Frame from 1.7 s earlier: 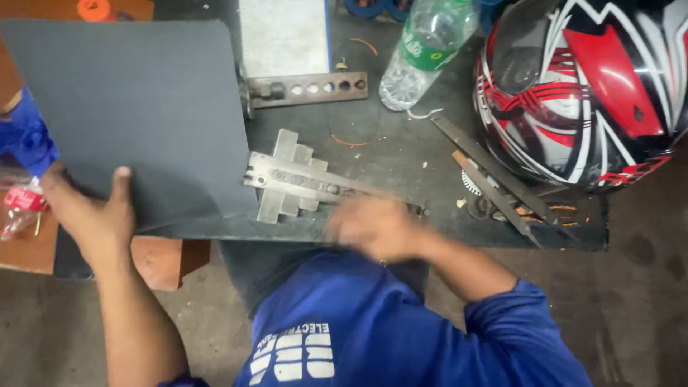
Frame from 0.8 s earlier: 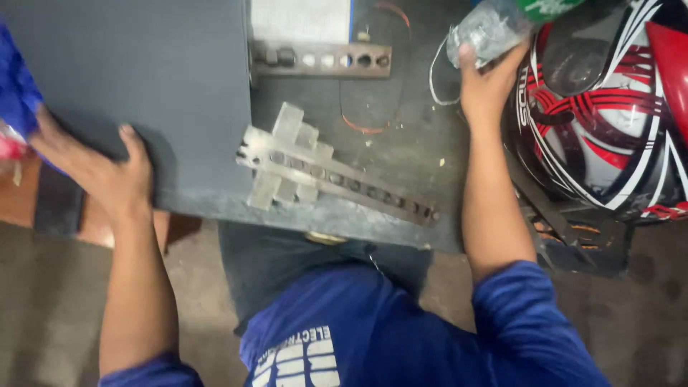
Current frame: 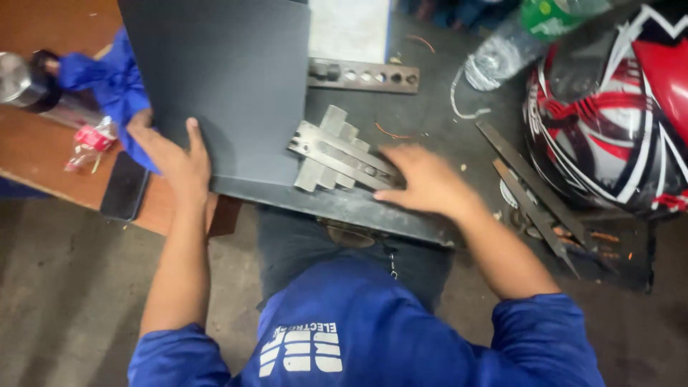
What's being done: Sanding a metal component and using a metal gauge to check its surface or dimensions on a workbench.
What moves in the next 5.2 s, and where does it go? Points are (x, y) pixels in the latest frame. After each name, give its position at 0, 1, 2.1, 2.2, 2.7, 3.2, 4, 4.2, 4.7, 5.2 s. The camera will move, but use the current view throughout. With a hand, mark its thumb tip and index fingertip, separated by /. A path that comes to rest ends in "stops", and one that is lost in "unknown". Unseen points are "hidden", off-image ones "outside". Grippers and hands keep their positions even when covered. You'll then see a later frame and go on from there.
stepped metal component with perforated bar: (349, 159) hidden (378, 140) stops
gray sandpaper sheet with tan backing: (224, 86) (317, 98) (423, 64) (415, 63) (386, 89) (390, 88) (388, 88) (393, 58) (421, 103) (389, 146)
gray sandpaper sheets: hidden (174, 119) (232, 120) (237, 111) (235, 103) (184, 69) (104, 16) stops
left hand: (189, 122)/(139, 120) (254, 127)/(212, 88) (300, 30)/outside (249, 70)/(225, 39) (176, 108)/(169, 100) unknown
right hand: (376, 197)/(381, 149) (414, 132)/(420, 109) (480, 176)/(458, 121) (450, 156)/(435, 124) (422, 146)/(418, 133) (427, 138)/(426, 134) (429, 140)/(414, 126) (444, 110)/(439, 102) (464, 127)/(477, 111) (443, 179)/(460, 159)

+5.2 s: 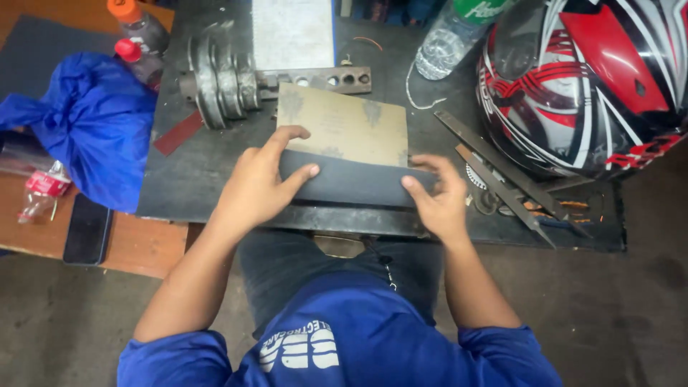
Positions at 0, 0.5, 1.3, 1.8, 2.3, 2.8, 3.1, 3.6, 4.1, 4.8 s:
gray sandpaper sheet with tan backing: (344, 148) (351, 136) (349, 153) (343, 169) (284, 204) (274, 205) (275, 197) (278, 193) (280, 196) (285, 200)
left hand: (310, 173)/(306, 135) (316, 111)/(295, 84) (299, 137)/(283, 129) (287, 163)/(264, 156) (226, 217)/(219, 221) (229, 240)/(229, 215) (232, 231)/(231, 221) (235, 232)/(232, 219) (288, 212)/(289, 174) (289, 209)/(293, 176)
right hand: (404, 175)/(417, 152) (391, 116)/(410, 100) (399, 117)/(408, 116) (389, 126)/(399, 119) (327, 248)/(329, 249) (316, 250)/(309, 243) (308, 260)/(300, 237) (309, 248)/(301, 241) (310, 253)/(304, 240) (303, 219)/(297, 176)

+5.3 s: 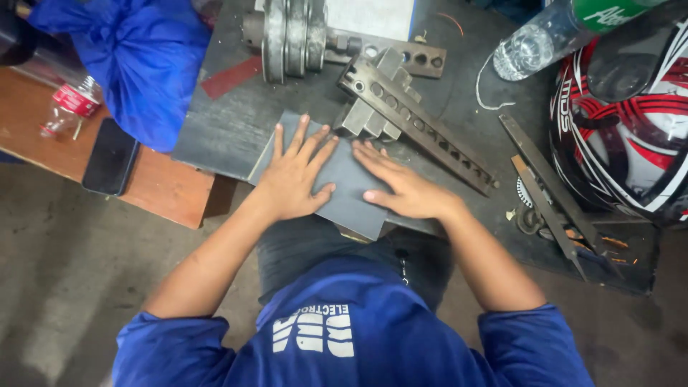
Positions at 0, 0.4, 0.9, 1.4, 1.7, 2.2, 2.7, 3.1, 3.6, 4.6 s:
gray sandpaper sheet with tan backing: (338, 178) (334, 176) (339, 178) (347, 189) (340, 200) (311, 190) (305, 202) (272, 164) (268, 180) (269, 146)
left hand: (330, 188)/(335, 137) (333, 186)/(313, 116) (342, 181)/(309, 116) (310, 170)/(301, 154) (281, 174)/(291, 161) (293, 225)/(311, 204) (280, 218)/(303, 201) (239, 190)/(264, 169) (245, 212)/(268, 197) (249, 193)/(234, 177)
right hand: (364, 195)/(353, 150) (369, 210)/(373, 161) (369, 211)/(379, 164) (391, 201)/(402, 157) (400, 268)/(369, 234) (341, 249)/(326, 235) (341, 256)/(331, 229) (331, 223)/(313, 202) (306, 213)/(291, 191) (294, 136)/(304, 128)

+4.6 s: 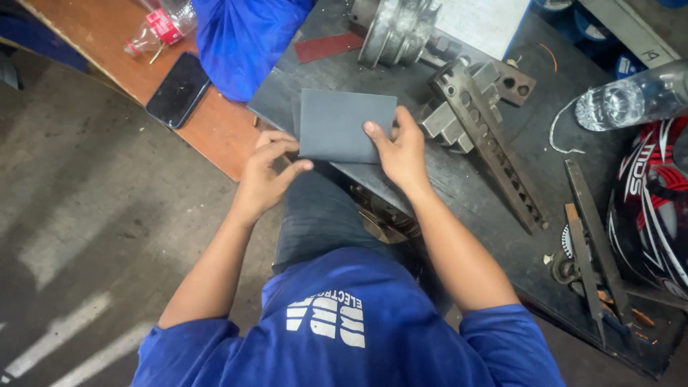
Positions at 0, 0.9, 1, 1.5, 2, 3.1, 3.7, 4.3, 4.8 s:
gray sandpaper sheet with tan backing: (344, 127) (333, 132) (333, 130) (329, 131) (332, 131) hidden (323, 133) (323, 132) (354, 164)
left hand: (313, 166)/(304, 146) (299, 154)/(280, 127) (301, 150)/(279, 120) (306, 130)/(289, 106) (309, 132)/(291, 106) (339, 144)/(338, 106) (305, 154)/(314, 167) (323, 157)/(329, 170) (342, 181)/(332, 183)
right hand: (369, 124)/(379, 119) (351, 125)/(372, 105) (351, 125)/(374, 100) (353, 123)/(366, 104) (358, 123)/(364, 108) (341, 119)/(329, 100) (336, 125)/(324, 96) (337, 126)/(326, 97) (365, 175)/(379, 115)

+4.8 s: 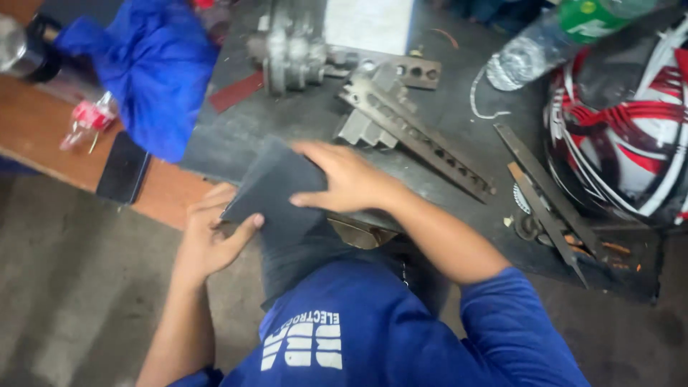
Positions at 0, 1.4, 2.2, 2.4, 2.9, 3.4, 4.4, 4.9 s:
stepped metal component with perforated bar: (398, 123) (383, 111) (374, 108) (375, 109) (365, 102) (367, 107) (354, 108) (355, 135)
gray sandpaper sheet with tan backing: (277, 191) (411, 133) (397, 110) (408, 126) (400, 116) (389, 102) (384, 111) (364, 88)
left hand: (270, 211)/(262, 215) (350, 79)/(363, 63) (331, 77)/(362, 61) (335, 79)/(362, 60) (336, 81)/(358, 56) (336, 82)/(334, 38) (305, 74)/(326, 49) (301, 72)/(321, 45)
right hand: (291, 199)/(288, 140) (379, 163)/(387, 116) (370, 155)/(373, 108) (377, 162)/(382, 115) (371, 147)/(377, 99) (358, 137)/(365, 87) (355, 138)/(352, 92) (336, 118)/(334, 74)

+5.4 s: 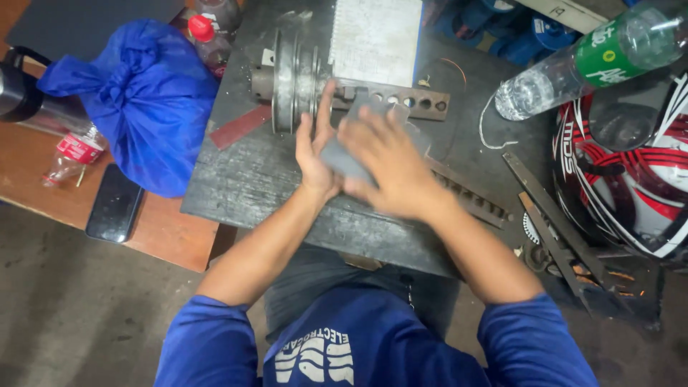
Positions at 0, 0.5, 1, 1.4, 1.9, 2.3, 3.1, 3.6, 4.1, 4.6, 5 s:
stepped metal component with perforated bar: (435, 172) (399, 155) (394, 150) (456, 183) (385, 144) (386, 140) (418, 161) stops
gray sandpaper sheet with tan backing: (372, 144) (443, 189) (422, 172) (404, 148) (413, 161) (407, 159) (474, 210) (466, 205) (459, 187) (453, 187) (458, 191)
left hand: (303, 116)/(329, 83) (331, 120)/(348, 94) (325, 121)/(375, 101) (330, 123)/(379, 103) (341, 125)/(384, 108) (340, 124)/(384, 108) (341, 122)/(383, 106) (348, 123)/(382, 107) (351, 127)/(381, 109) (354, 130)/(381, 109) (357, 131)/(383, 110)
right hand: (344, 180)/(341, 128) (411, 221)/(417, 173) (393, 210)/(391, 160) (375, 184)/(376, 137) (381, 201)/(383, 154) (373, 206)/(379, 152) (440, 239)/(443, 197) (449, 242)/(438, 193) (445, 227)/(427, 179) (440, 223)/(424, 180) (445, 226)/(430, 183)

